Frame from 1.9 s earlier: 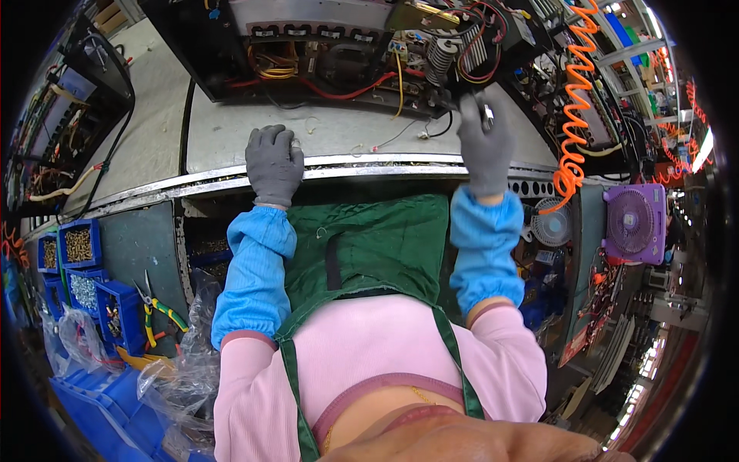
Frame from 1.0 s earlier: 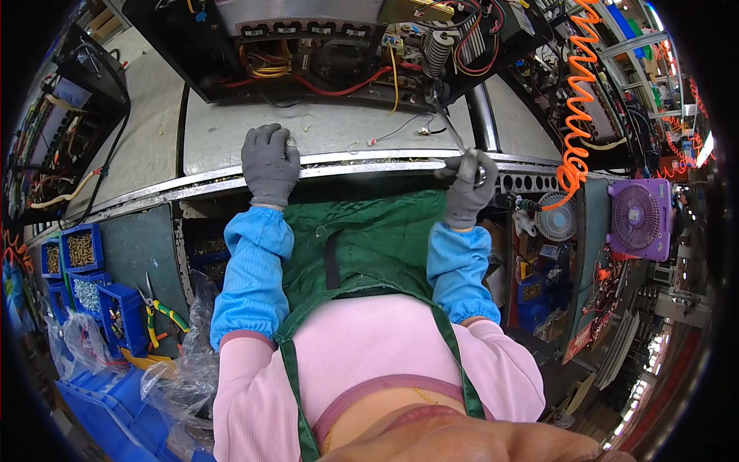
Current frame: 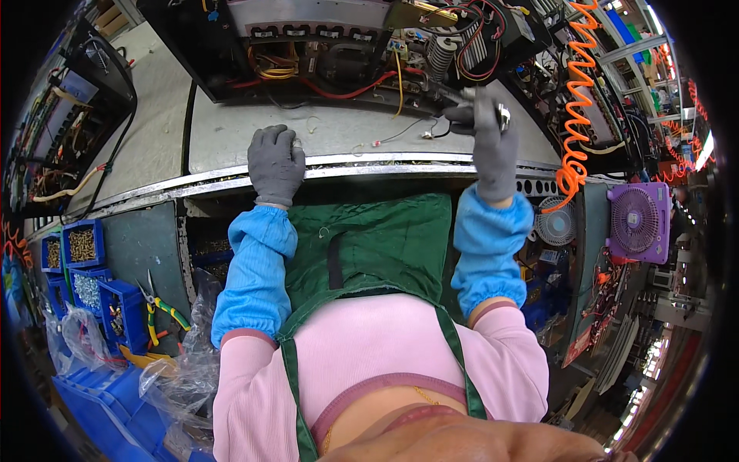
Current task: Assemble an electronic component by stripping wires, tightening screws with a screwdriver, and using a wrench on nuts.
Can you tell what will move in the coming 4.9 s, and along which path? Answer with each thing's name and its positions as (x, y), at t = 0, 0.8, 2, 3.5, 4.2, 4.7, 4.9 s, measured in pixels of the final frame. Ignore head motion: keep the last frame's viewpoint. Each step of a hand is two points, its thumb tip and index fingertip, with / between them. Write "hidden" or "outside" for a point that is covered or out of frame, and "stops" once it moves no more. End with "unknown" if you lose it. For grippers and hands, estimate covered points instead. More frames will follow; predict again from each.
silver combination wrench: (466, 103) (429, 137) (462, 70) (430, 135) (464, 84) (445, 139) (436, 144)
right hand: (478, 94)/(467, 92) (426, 175)/(424, 167) (442, 65)/(444, 68) (422, 173)/(435, 151) (473, 73)/(477, 59) (452, 163)/(456, 158) (436, 186)/(437, 174)

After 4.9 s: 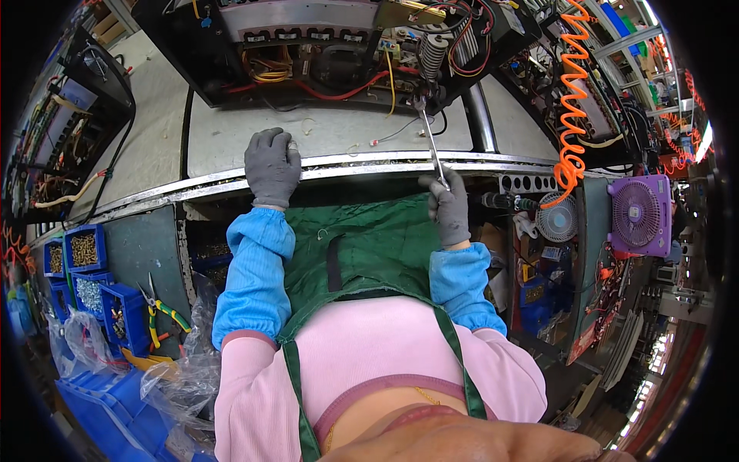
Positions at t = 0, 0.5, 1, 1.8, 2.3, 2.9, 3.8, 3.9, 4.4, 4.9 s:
silver combination wrench: (432, 142) (428, 135) (456, 113) (429, 47) (352, 111) (367, 54) (391, 183) (397, 175) (423, 147) (421, 133)
right hand: (432, 184)/(434, 173) (429, 169)/(417, 182) (459, 102)/(460, 99) (417, 45)/(435, 50) (353, 109)/(354, 106) (367, 52)/(373, 46) (397, 217)/(395, 217) (405, 212)/(397, 212) (424, 178)/(410, 187) (418, 162)/(403, 166)

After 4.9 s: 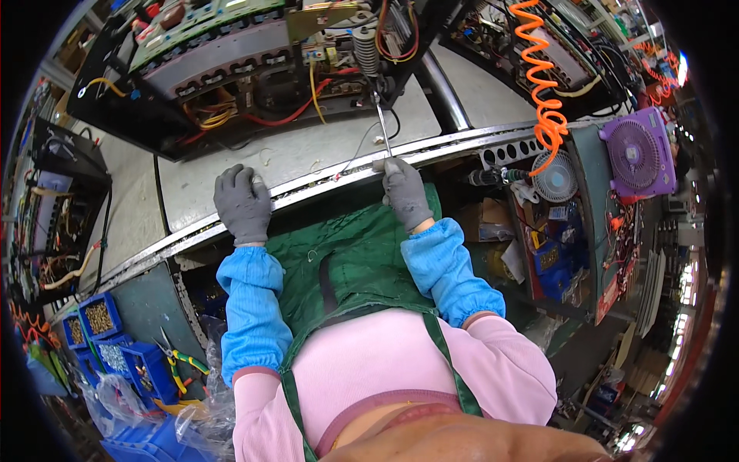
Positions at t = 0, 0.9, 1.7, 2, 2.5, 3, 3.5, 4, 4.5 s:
silver combination wrench: (385, 131) (359, 85) (371, 162) (369, 171) (388, 147) (382, 138) (387, 136) (398, 110) (399, 119)
right hand: (388, 161)/(375, 169) (349, 78)/(364, 85) (373, 200)/(374, 183) (379, 203)/(365, 192) (383, 185)/(381, 187) (385, 176)/(388, 179) (388, 171)/(393, 175) (396, 110)/(403, 108) (405, 118)/(413, 117)

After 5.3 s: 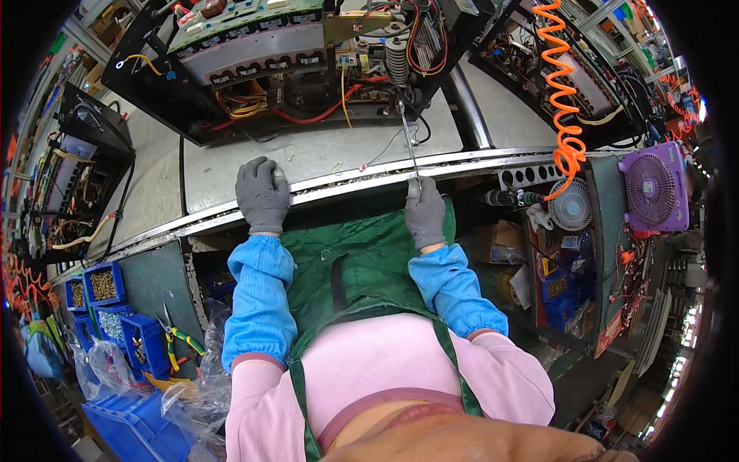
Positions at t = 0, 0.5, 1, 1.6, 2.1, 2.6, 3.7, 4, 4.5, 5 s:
silver combination wrench: (410, 143) (392, 65) (352, 96) (388, 169) (415, 147) (414, 142) (376, 41) (365, 59) (397, 133) (412, 148)
right hand: (412, 181)/(416, 178) (379, 61)/(392, 58) (348, 102)/(348, 83) (397, 218)/(399, 188) (416, 188)/(417, 185) (416, 180)/(422, 176) (366, 59)/(357, 43) (363, 63)/(356, 50) (414, 148)/(403, 125) (422, 180)/(410, 193)

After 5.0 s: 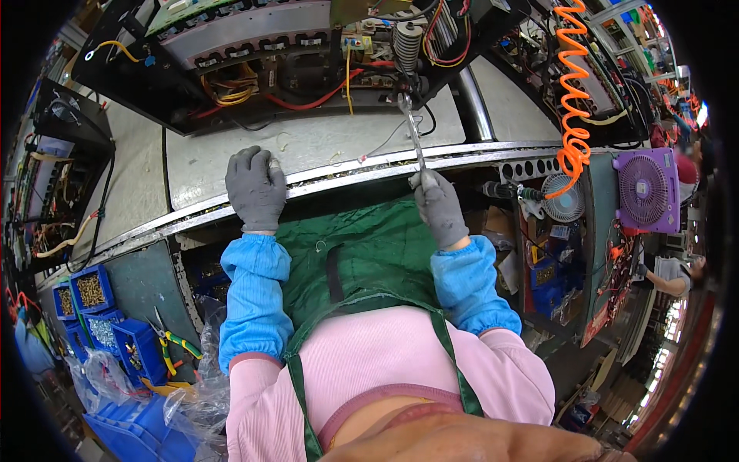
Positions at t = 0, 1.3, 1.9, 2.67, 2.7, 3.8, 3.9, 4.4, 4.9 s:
silver combination wrench: (416, 139) (403, 60) (446, 132) (405, 140) (407, 139) (411, 86) (439, 61) (421, 145) (414, 143)
right hand: (425, 173)/(412, 185) (383, 64)/(406, 57) (460, 144)/(471, 140) (409, 179)/(398, 190) (412, 176)/(401, 187) (384, 63)/(396, 56) (411, 42)/(423, 49) (427, 154)/(434, 151) (424, 183)/(418, 179)

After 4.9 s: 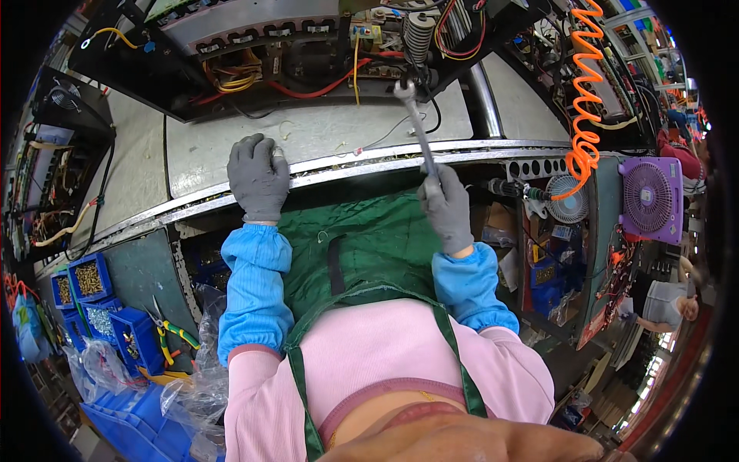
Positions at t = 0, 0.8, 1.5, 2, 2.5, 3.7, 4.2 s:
silver combination wrench: (421, 135) (451, 118) (356, 114) (408, 142) (404, 136) stops
left hand: (276, 153)/(271, 142) (276, 154)/(270, 143) (279, 151)/(273, 143) (290, 147)/(287, 132) (401, 82)/(400, 73) (401, 83)/(405, 66) (405, 79)/(413, 60)
right hand: (429, 177)/(424, 172) (461, 130)/(471, 109) (358, 111)/(347, 98) (410, 172)/(418, 162) (403, 160)/(402, 150) (399, 154)/(400, 148) (401, 153)/(401, 147)

